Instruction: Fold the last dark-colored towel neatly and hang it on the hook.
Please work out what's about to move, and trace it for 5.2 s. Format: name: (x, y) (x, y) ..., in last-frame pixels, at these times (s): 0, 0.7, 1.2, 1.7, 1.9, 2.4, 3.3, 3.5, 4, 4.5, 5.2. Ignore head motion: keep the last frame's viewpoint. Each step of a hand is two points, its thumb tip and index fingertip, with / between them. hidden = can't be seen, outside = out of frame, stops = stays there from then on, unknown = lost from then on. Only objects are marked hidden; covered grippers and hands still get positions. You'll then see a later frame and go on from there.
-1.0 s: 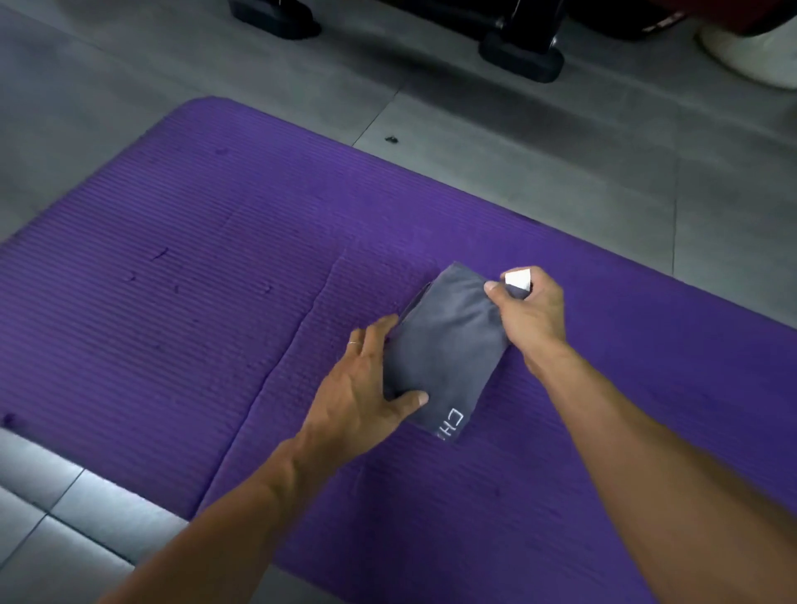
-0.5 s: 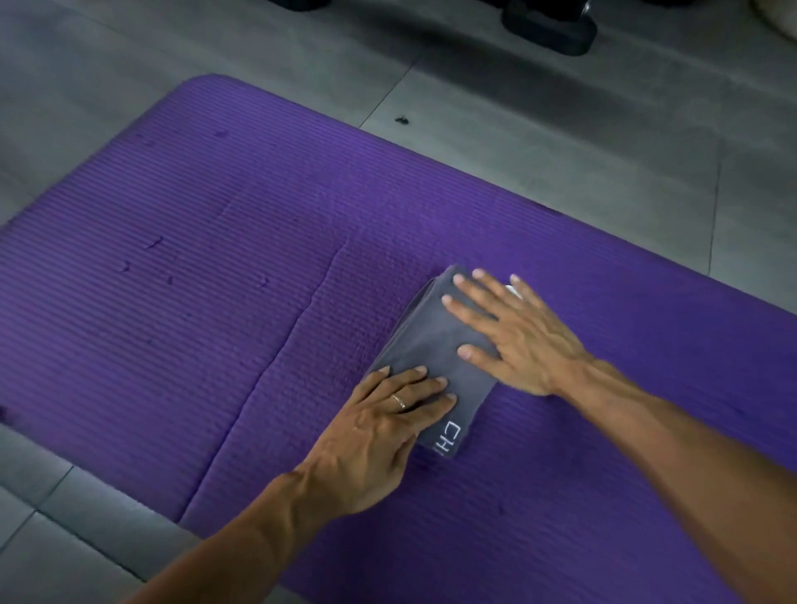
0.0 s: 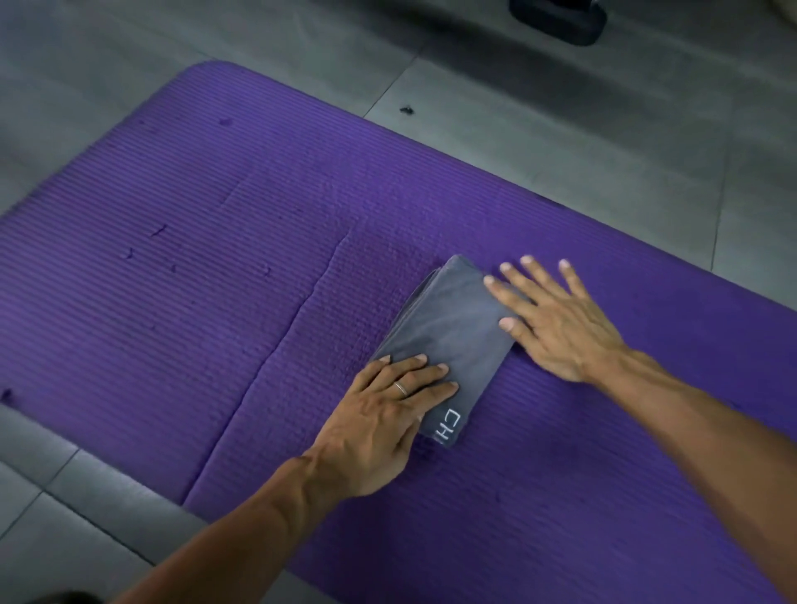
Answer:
dark gray towel with white lettering: (451, 344) (458, 340) (448, 320) outside hidden hidden hidden hidden hidden hidden hidden
left hand: (419, 414)/(452, 381) (459, 365)/(470, 337) (387, 309)/(372, 298) (571, 389)/(520, 310) unknown
right hand: (504, 316)/(494, 275) (484, 382)/(489, 312) (482, 335)/(524, 329) unknown

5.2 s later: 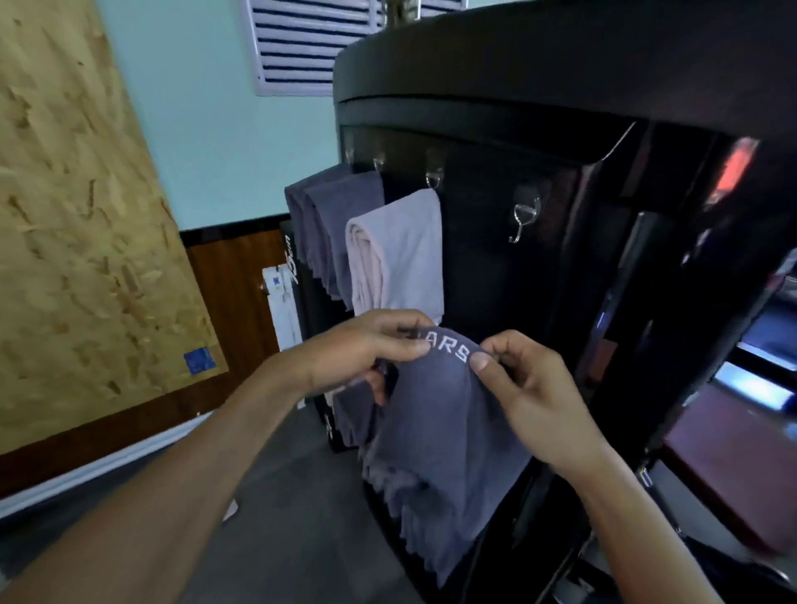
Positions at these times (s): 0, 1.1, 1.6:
dark gray towel with white lettering: (448, 430) (474, 305) (474, 303)
left hand: (430, 347)/(442, 351) (500, 278)/(521, 232) (489, 281)/(519, 234)
right hand: (469, 353)/(472, 367) (518, 263)/(524, 242) (489, 286)/(516, 253)

